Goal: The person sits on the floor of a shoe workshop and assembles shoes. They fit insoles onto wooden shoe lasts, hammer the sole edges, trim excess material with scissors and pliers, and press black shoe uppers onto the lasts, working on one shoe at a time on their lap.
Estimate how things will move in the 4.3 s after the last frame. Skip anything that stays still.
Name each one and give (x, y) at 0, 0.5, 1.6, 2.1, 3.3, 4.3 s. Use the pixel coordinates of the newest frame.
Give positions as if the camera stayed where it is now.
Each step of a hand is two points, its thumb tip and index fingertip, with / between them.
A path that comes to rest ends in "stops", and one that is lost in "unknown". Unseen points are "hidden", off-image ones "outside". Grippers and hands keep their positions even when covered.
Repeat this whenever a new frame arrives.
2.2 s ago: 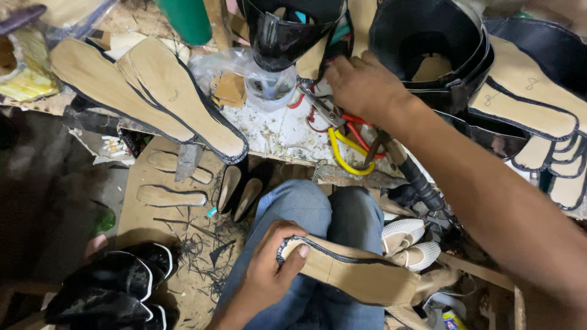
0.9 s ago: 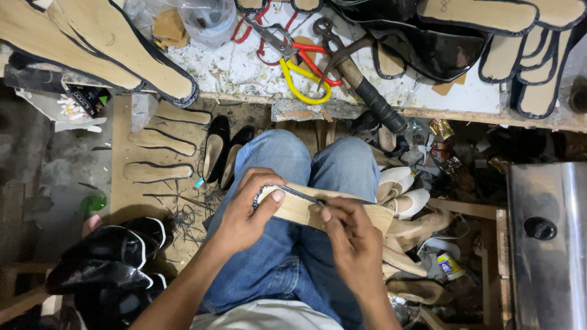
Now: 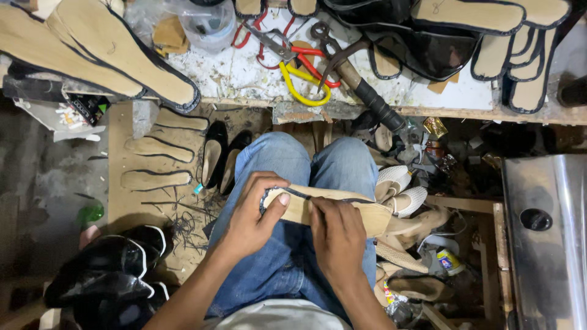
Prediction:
wooden shoe last with black-edged insole: (323, 207) (324, 206) (335, 211) (328, 211) (320, 205) (249, 230)
hammer with black-wrapped handle: (361, 86) (361, 86) (346, 245) (332, 239) (386, 258) (314, 117)
left hand: (285, 197)/(283, 184) (287, 195)/(286, 176) (301, 208)/(304, 176) (297, 206)/(298, 173) (313, 227)/(334, 193) (209, 186)/(268, 184)
right hand: (311, 207)/(316, 200) (313, 206)/(313, 189) (356, 259)/(358, 227) (339, 255)/(342, 228) (388, 269)/(397, 240) (315, 140)/(315, 115)

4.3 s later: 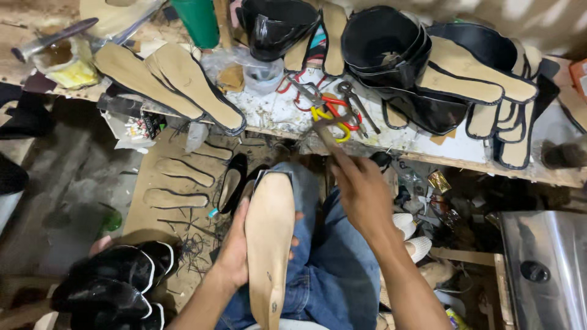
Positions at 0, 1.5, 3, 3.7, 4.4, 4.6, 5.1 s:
wooden shoe last with black-edged insole: (270, 243) (277, 236) (294, 236) (316, 213) (315, 213) (314, 216) (305, 207)
hammer with black-wrapped handle: (338, 152) (312, 122) stops
left hand: (243, 199)/(290, 205) (254, 205)/(296, 212) (301, 216)/(312, 204) (351, 249)/(368, 210) (353, 224)/(368, 202) (352, 225)/(366, 208) (342, 228)/(342, 221)
right hand: (336, 171)/(338, 151) (367, 108)/(366, 97) (407, 181)/(401, 176) (380, 230)/(377, 223) (362, 228)/(363, 221) (364, 231)/(365, 224) (309, 137)/(318, 109)

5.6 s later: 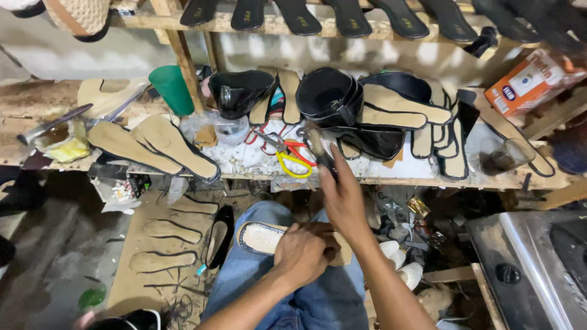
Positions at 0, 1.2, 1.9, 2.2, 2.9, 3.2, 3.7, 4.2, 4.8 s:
wooden shoe last with black-edged insole: (292, 243) (290, 245) (288, 245) (284, 253) (273, 248) (270, 247) (271, 249) (259, 235) (251, 257)
hammer with black-wrapped handle: (323, 158) (398, 308) (355, 305) outside outside stops
left hand: (327, 254)/(332, 248) (325, 251)/(328, 230) (317, 256)/(331, 239) (296, 285)/(328, 248) (247, 219)/(290, 220) (243, 217)/(286, 222) (240, 220)/(282, 214) (226, 211)/(271, 204) (232, 206)/(241, 197)
right hand: (322, 174)/(332, 149) (390, 315)/(401, 282) (352, 320)/(358, 292) outside (284, 314)/(301, 267) (291, 325)/(293, 266) (276, 326)/(299, 256) (297, 284)/(290, 238) (279, 318)/(277, 257)

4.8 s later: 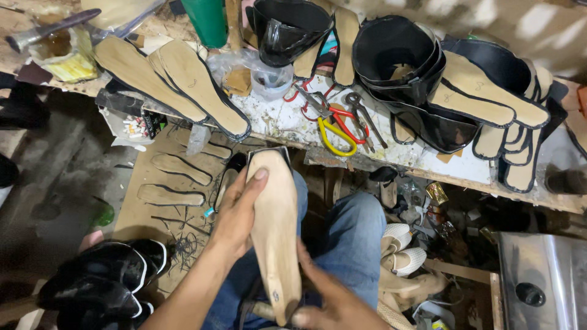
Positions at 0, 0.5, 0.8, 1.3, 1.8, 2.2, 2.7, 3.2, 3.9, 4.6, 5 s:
wooden shoe last with black-edged insole: (275, 234) (271, 258) (267, 258) (277, 234) (284, 233) (294, 233) (302, 218) (315, 141) (341, 123) (301, 213) (288, 231)
scissors with red and yellow handles: (327, 117) (327, 113) (342, 110) (358, 136) (371, 143) (358, 142) (366, 142) (365, 169) (380, 176) (344, 210) (349, 226)
rounded brown scrap piece: (337, 110) (340, 121) (343, 128) (347, 140) (305, 115) stops
left hand: (263, 175)/(272, 163) (273, 217)/(273, 203) (267, 216)/(270, 205) (272, 177)/(277, 174) (282, 172)/(290, 168) (294, 170)/(305, 165) (305, 160)/(317, 155) (317, 80)/(334, 89) (356, 62)/(361, 51) (307, 165)/(316, 149) (304, 192)/(312, 176)
right hand: (296, 302)/(303, 238) (348, 136)/(344, 118) (353, 130)/(352, 118) (351, 161)/(349, 152) (387, 148)/(353, 155) (365, 150)/(347, 156) (388, 144)/(343, 153) (409, 169)/(343, 187) (359, 197)/(373, 171) (335, 234)/(347, 201) (344, 249)/(356, 221)

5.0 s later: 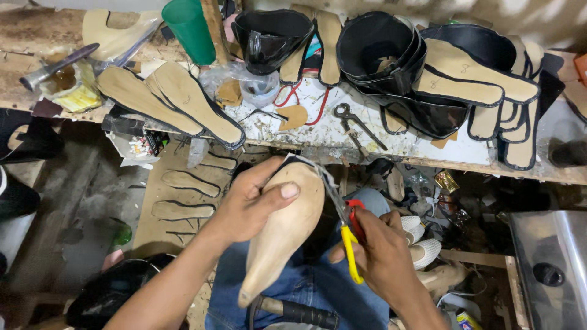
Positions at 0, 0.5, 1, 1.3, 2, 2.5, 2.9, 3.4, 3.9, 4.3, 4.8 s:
wooden shoe last with black-edged insole: (283, 229) (270, 247) (262, 253) (269, 218) (327, 200) (317, 204) (244, 141) (226, 177) (208, 160) (208, 166) (223, 174)
scissors with red and yellow handles: (345, 220) (343, 231) (348, 238) (346, 229) (459, 154) (422, 128) (338, 223) (321, 228) (322, 236) (324, 231) (322, 229)
left hand: (294, 190)/(302, 175) (297, 227)/(307, 205) (298, 242)/(307, 220) (268, 173)/(274, 155) (227, 175)/(271, 177) (303, 250)/(307, 211) (280, 192)/(270, 158) (275, 211)/(270, 188) (269, 219)/(273, 206) (276, 231)/(281, 219) (279, 239)/(284, 221)
right hand: (344, 244)/(351, 214) (350, 261)/(354, 223) (358, 264)/(363, 232) (334, 264)/(332, 226) (404, 185)/(414, 154) (379, 152)/(392, 139) (322, 258)/(340, 212) (300, 271)/(328, 213) (330, 264)/(331, 234) (330, 257)/(333, 226) (324, 256)/(329, 228)

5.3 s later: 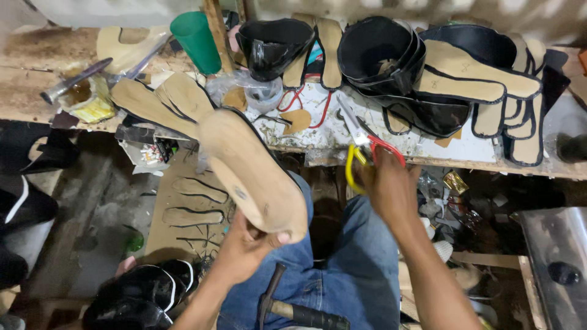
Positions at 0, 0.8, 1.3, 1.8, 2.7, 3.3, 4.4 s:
wooden shoe last with black-edged insole: (253, 174) (329, 193) (286, 190) (271, 168) (275, 201) (266, 205) (270, 200)
scissors with red and yellow handles: (363, 142) (363, 120) (363, 120) (363, 120) (363, 120) (369, 115) (365, 108)
left hand: (285, 236)/(269, 199) (269, 211)/(247, 169) (245, 180)/(280, 169) (243, 165)/(274, 154) (243, 191)/(224, 172) (236, 190)/(223, 172) (250, 195)/(236, 172)
right hand: (363, 170)/(377, 153) (399, 177)/(379, 147) (311, 255)/(329, 197) (292, 259)/(311, 207) (351, 176)/(357, 163) (374, 150)/(372, 139) (360, 128)/(364, 116)

